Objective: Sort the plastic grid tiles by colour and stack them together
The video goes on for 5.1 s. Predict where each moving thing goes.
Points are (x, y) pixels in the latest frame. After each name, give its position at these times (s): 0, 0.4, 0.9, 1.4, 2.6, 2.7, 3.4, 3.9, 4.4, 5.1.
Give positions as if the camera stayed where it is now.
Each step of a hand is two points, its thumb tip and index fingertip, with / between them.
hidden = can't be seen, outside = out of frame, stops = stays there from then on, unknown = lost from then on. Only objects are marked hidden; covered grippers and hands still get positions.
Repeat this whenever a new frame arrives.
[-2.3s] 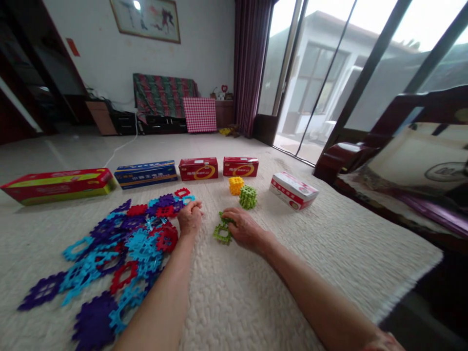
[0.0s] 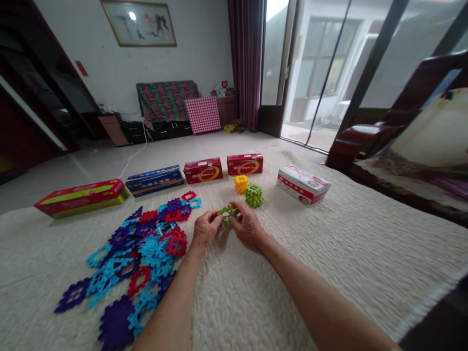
green square tile: (229, 212) (229, 215) (229, 217) (229, 211) (254, 186) (254, 186) (253, 190) (253, 190) (253, 190) hidden
green triangular tile: (223, 213) (223, 213) (222, 213) (221, 214) (220, 210) (220, 209) (227, 218) (232, 217) (248, 210) (256, 186)
right hand: (232, 219)/(228, 206) (226, 222)/(227, 204) (226, 223)/(227, 206) (225, 220)/(229, 201) (253, 191)/(250, 181) (252, 191)/(250, 179) (232, 224)/(225, 210) (230, 221)/(227, 211) (250, 217)/(247, 201) (257, 189)/(252, 179)

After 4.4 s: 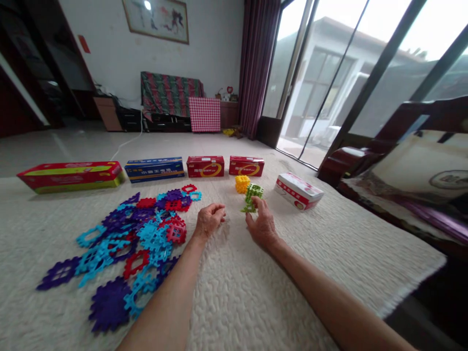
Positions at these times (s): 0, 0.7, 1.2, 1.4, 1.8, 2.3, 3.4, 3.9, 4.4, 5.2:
green triangular tile: (249, 208) (257, 186) stops
left hand: (225, 210)/(226, 207) (226, 212)/(227, 208) (223, 211)/(225, 208) (217, 214)/(223, 211) (211, 238)/(218, 233) (209, 235)/(216, 233) (206, 237)/(215, 233) (207, 238)/(217, 235) (209, 236)/(218, 232) (183, 218)/(192, 211)
right hand: (250, 213)/(250, 198) (259, 189)/(255, 179) (241, 222)/(231, 217) (239, 222)/(230, 217) (238, 222)/(230, 217) (240, 222)/(232, 218) (240, 221)/(232, 218) (240, 222)/(233, 219) (240, 221)/(235, 219) (235, 222)/(231, 220)

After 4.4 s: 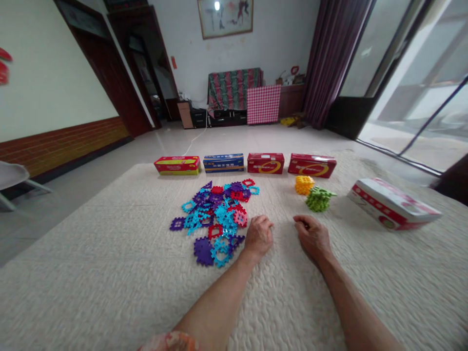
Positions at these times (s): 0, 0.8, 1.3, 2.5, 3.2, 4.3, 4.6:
red round-hole tile: (239, 216) (241, 218) (243, 218) (248, 211) (269, 201) (274, 202) (274, 202)
left hand: (267, 229)/(276, 227) (247, 209)/(255, 205) (234, 211)/(236, 206) (236, 203)/(242, 196) (234, 203)/(239, 197) (223, 195)/(228, 192) (211, 208)/(216, 205)
right hand: (299, 223)/(294, 220) (294, 223)/(289, 220) (240, 228)/(238, 208) (245, 215)/(241, 204) (268, 200)/(272, 191) (257, 205)/(251, 200) (242, 219)/(235, 213)

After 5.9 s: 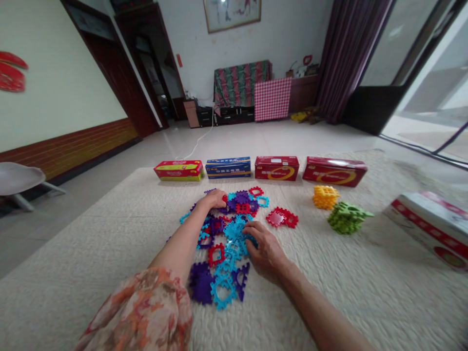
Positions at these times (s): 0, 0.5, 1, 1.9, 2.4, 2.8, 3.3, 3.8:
red thin frame tile: (256, 192) (256, 192) (256, 192) (271, 201) stops
red solid tile: (223, 199) (235, 195) (272, 206) (272, 206) hidden hidden hidden hidden
red window grid tile: (243, 209) (243, 209) (243, 209) (243, 209) (243, 209) (243, 209) (243, 209) (260, 211)
light blue frame tile: (263, 202) (263, 202) (263, 202) (263, 202) (263, 202) (263, 203) (238, 194) hidden
left hand: (224, 206)/(227, 204) (242, 198)/(239, 192) (260, 193)/(261, 192) (261, 197)/(266, 193) (253, 201)/(257, 202) (256, 205)/(256, 206) (235, 197)/(237, 195) (259, 215)/(259, 213)
right hand: (250, 240)/(240, 235) (250, 239)/(244, 237) (278, 219)/(278, 207) (280, 218)/(280, 204) (270, 223)/(269, 213) (271, 222)/(270, 213) (275, 222)/(272, 216) (281, 214)/(281, 207)

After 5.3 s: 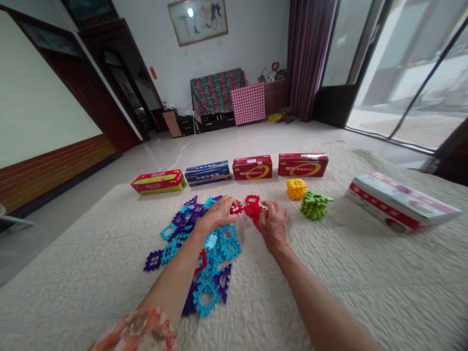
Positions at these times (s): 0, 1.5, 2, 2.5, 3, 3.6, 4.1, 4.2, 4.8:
red square frame tile: (201, 260) (195, 266) (229, 226) hidden hidden hidden hidden hidden hidden
red patterned tile: hidden (202, 232) (202, 232) (202, 232) (195, 234) (192, 235) (188, 229) (200, 222) (241, 213)
left hand: (235, 215)/(237, 208) (191, 225)/(195, 215) (188, 225)/(194, 213) (184, 225)/(188, 214) (179, 224)/(181, 214) (177, 223)/(182, 216) (177, 222)/(183, 216) (178, 222)/(184, 216) (170, 224)/(175, 217)
right hand: (265, 211)/(260, 205) (199, 272)/(196, 265) (229, 234)/(224, 229) (223, 245)/(214, 233) (199, 242)/(193, 225) (199, 239)/(191, 230) (199, 234)/(185, 222) (209, 229)/(197, 215) (214, 229)/(207, 222)

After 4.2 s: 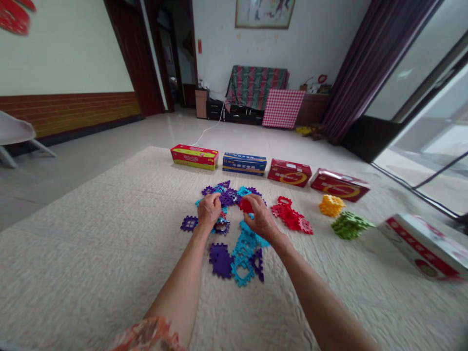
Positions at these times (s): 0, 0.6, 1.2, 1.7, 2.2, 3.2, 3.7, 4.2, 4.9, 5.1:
red patterned tile: (246, 205) (284, 210) hidden hidden hidden hidden hidden hidden hidden hidden
bunch of light blue tiles: (250, 236) (250, 236) (250, 236) (250, 236) (256, 230) (241, 225) stops
left hand: (216, 198)/(221, 195) (209, 197)/(213, 193) (211, 202)/(215, 197) (219, 202)/(222, 197) (275, 263)/(279, 241) (238, 290)/(250, 273) (232, 228)/(240, 223) (286, 204)/(287, 198) (292, 209)/(293, 211) (286, 211)/(293, 210)
right hand: (249, 213)/(242, 198) (252, 215)/(246, 207) (226, 223)/(219, 210) (275, 218)/(272, 204) (290, 230)/(282, 223) (292, 232)/(284, 228) (292, 232)/(284, 228) (304, 219)/(302, 209) (305, 216)/(300, 213) (306, 217)/(299, 217)

